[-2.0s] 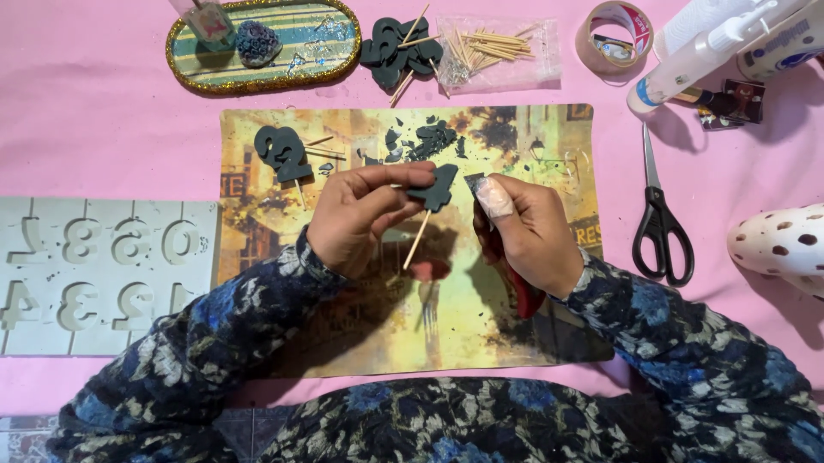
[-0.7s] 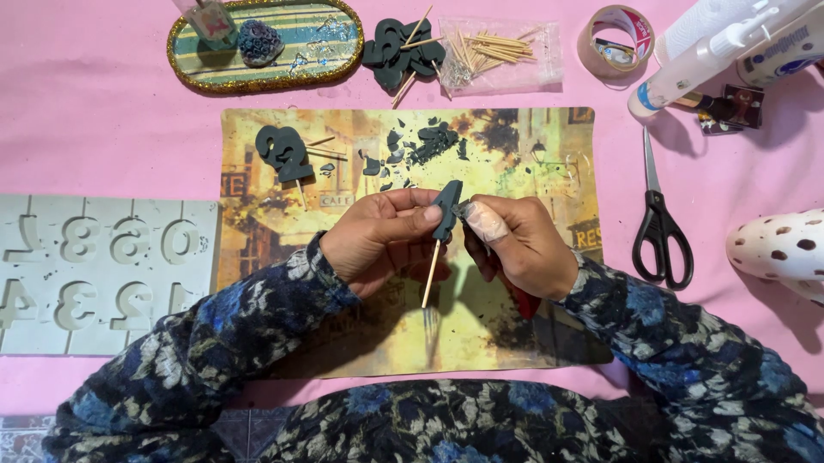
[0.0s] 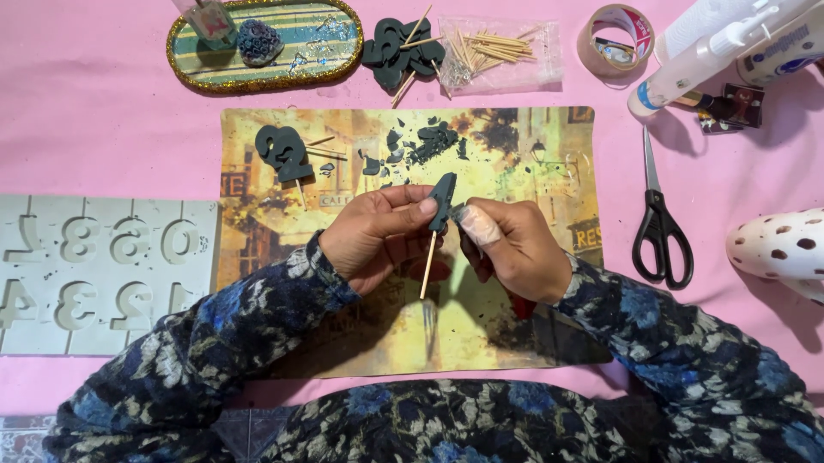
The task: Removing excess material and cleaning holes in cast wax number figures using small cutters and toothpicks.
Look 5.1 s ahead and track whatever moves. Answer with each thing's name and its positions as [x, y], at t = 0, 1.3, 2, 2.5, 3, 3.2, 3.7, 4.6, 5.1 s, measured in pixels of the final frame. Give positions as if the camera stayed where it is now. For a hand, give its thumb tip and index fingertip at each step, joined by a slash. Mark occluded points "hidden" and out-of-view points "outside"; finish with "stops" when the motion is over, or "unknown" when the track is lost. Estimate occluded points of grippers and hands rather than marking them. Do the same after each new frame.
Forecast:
dark wax number 4 on a toothpick: [440, 203] [443, 206] [443, 207] [443, 206] [430, 201] [428, 202] [440, 210] [442, 211] [421, 195]
red-handled utility knife: [494, 264] [498, 243] [492, 257] [492, 267] [505, 237] [505, 235] [497, 243] [496, 246] [504, 238]
left hand: [433, 209]/[440, 201] [434, 209]/[443, 203] [435, 208]/[443, 201] [436, 209]/[445, 201] [428, 203]/[437, 187] [430, 210]/[433, 193] [435, 216]/[446, 204] [437, 216]/[448, 208] [423, 199]/[411, 182]
right hand: [466, 214]/[472, 263] [477, 222]/[483, 237] [470, 212]/[479, 255] [466, 221]/[475, 270] [479, 223]/[491, 239] [481, 221]/[494, 237] [476, 224]/[487, 246] [473, 228]/[483, 251] [492, 190]/[504, 233]

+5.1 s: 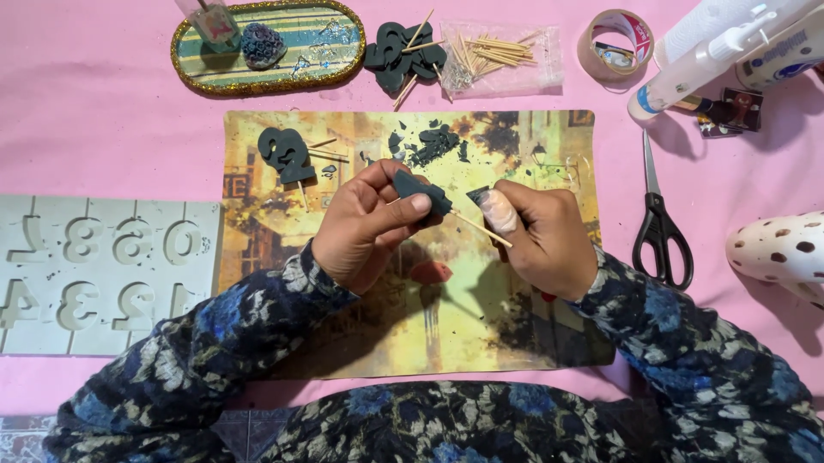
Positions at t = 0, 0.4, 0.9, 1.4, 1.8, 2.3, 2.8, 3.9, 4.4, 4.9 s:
dark wax number 4 on a toothpick: [424, 197] [423, 202] [443, 217] [453, 229] [452, 228] [448, 225] [450, 230] stops
red-handled utility knife: [506, 240] [526, 232] [515, 224] [509, 226] [509, 225] [511, 224] [510, 231] [508, 228] [513, 221] [504, 248]
left hand: [425, 201]/[413, 184] [428, 204]/[420, 174] [433, 211]/[436, 202] [443, 225]/[446, 218] [443, 224]/[446, 217] [439, 220]/[435, 206] [442, 222]/[446, 204] [444, 222]/[443, 201] [442, 220]/[441, 197] [445, 229]/[444, 203]
right hand: [494, 192]/[506, 235] [510, 157]/[512, 209] [497, 212]/[495, 218] [488, 213]/[494, 224] [489, 211]/[497, 221] [494, 204]/[500, 225] [489, 212]/[491, 228] [486, 208]/[495, 230] [491, 205]/[502, 225] [490, 221]/[500, 250]

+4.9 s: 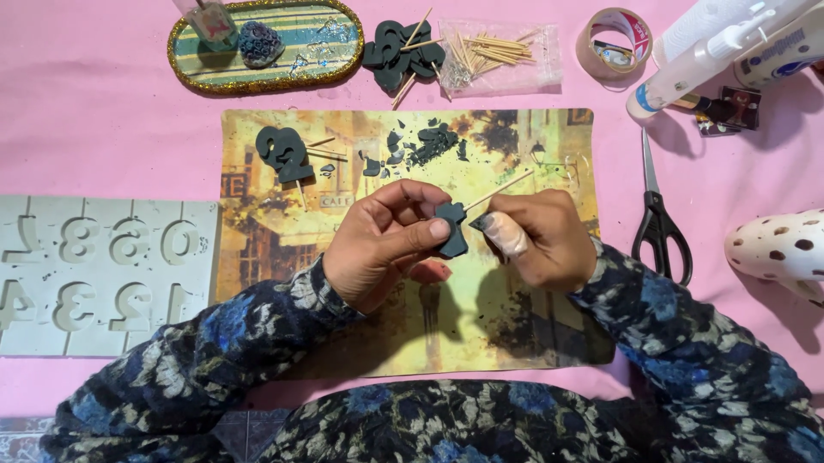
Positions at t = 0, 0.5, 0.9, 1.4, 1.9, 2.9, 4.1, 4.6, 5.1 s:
red-handled utility knife: [505, 247] [509, 238] [505, 242] [505, 259] [506, 243] [518, 243] [502, 259] [503, 261] [502, 265]
left hand: [445, 228]/[444, 201] [447, 226]/[446, 209] [445, 227]/[446, 210] [443, 224]/[445, 205] [444, 224]/[446, 206] [436, 217]/[440, 199] [442, 228]/[450, 220] stops
right hand: [491, 220]/[501, 248] [489, 220]/[496, 234] [485, 216]/[497, 248] [492, 225]/[505, 271] [487, 228]/[491, 243] [500, 234]/[500, 242] [486, 207]/[497, 259] [482, 215]/[495, 266] [481, 220]/[489, 273]

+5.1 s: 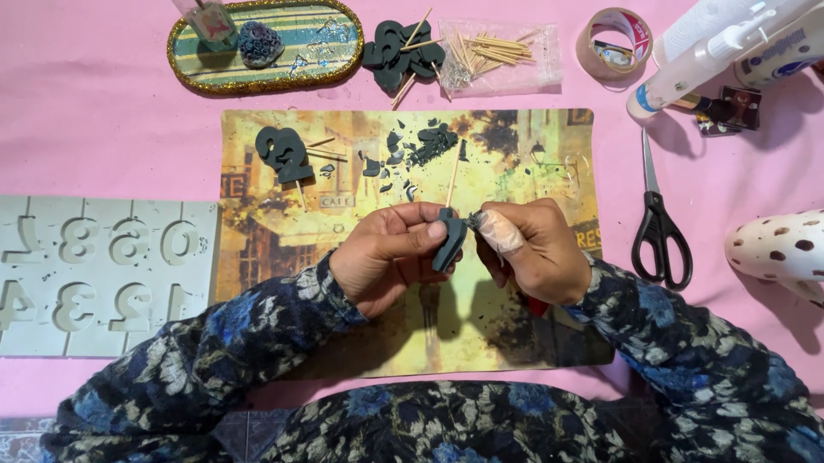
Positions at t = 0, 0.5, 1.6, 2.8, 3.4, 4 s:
right hand: [481, 218]/[489, 271] [480, 222]/[489, 271] [490, 228]/[481, 256] [491, 216]/[499, 254] [486, 219]/[490, 265] [480, 231]/[476, 270]

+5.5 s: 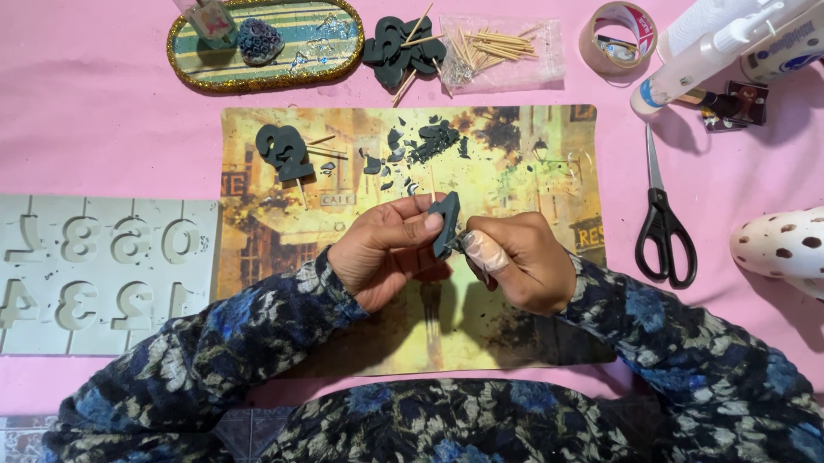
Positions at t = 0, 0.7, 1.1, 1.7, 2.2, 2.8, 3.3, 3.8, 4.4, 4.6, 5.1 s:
dark wax number 4 on a toothpick: [445, 224] [422, 196] [430, 202] [321, 153] [305, 145] stops
dark wax number 5 on a toothpick: [384, 49] [384, 49] [384, 49] [384, 49] [384, 49] [412, 32] [418, 23] [479, 203] [474, 210] [495, 232] [486, 208]
red-handled utility knife: [489, 269] [508, 236] [563, 209] [570, 216] [569, 218] [564, 212] [564, 210] [540, 200] [551, 207] [563, 258] [563, 245]
left hand: [439, 222]/[450, 205] [429, 190]/[423, 165] [434, 206]/[435, 176] [319, 136]/[318, 128] [267, 108]/[289, 88] [426, 58]/[410, 3] [391, 24]/[411, 35] [448, 170]/[434, 158] [446, 226]/[438, 206] [474, 256]/[477, 259] [436, 215]/[449, 217]
right hand: [475, 235]/[478, 273] [471, 227]/[498, 221] [505, 204]/[529, 197] [496, 199]/[528, 208] [497, 201]/[529, 209] [485, 216]/[519, 191] [490, 217]/[520, 190] [508, 212]/[502, 194] [503, 205]/[476, 179] [489, 218]/[468, 205] [497, 207]/[493, 192]

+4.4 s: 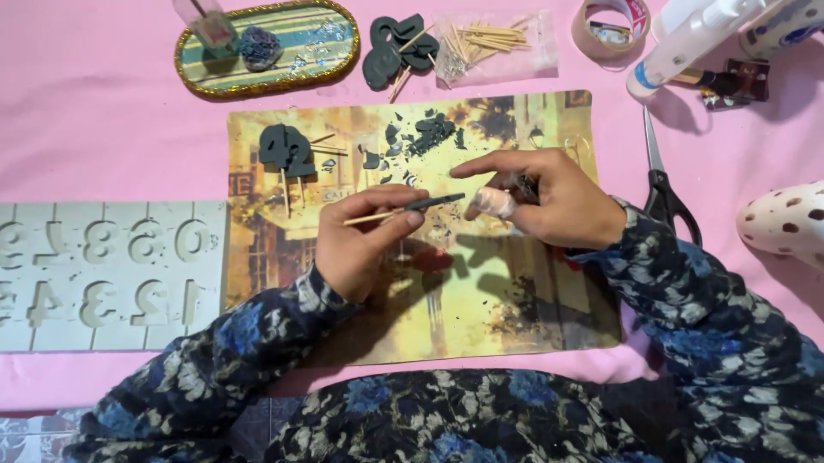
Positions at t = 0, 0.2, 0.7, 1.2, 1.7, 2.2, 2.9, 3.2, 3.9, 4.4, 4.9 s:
dark wax number 5 on a toothpick: [434, 202] [451, 224] [450, 199] [433, 200] [433, 215] [427, 220] [431, 215] [421, 212] [428, 209] [433, 220] [442, 229]
red-handled utility knife: [525, 195] [538, 247] [541, 233] [523, 257] [517, 257] [506, 269] [513, 262] [521, 243] [512, 218] [494, 228] [498, 213]
left hand: [423, 219]/[415, 199] [448, 249]/[451, 251] [414, 209]/[430, 211] [420, 204]/[421, 195] [415, 208]/[421, 220] [407, 199]/[420, 221] [406, 193]/[411, 165] [415, 206]/[416, 198] [423, 219]/[431, 207] [434, 227]/[439, 213] [440, 237]/[443, 223]
right hand: [478, 196]/[450, 171] [463, 210]/[443, 197] [473, 198]/[469, 183] [460, 225]/[449, 192] [450, 215]/[445, 208] [441, 226]/[442, 223] [446, 223]/[446, 216] [455, 208]/[456, 197] [486, 217]/[480, 198] [486, 249]/[467, 217] [474, 246]/[461, 212]

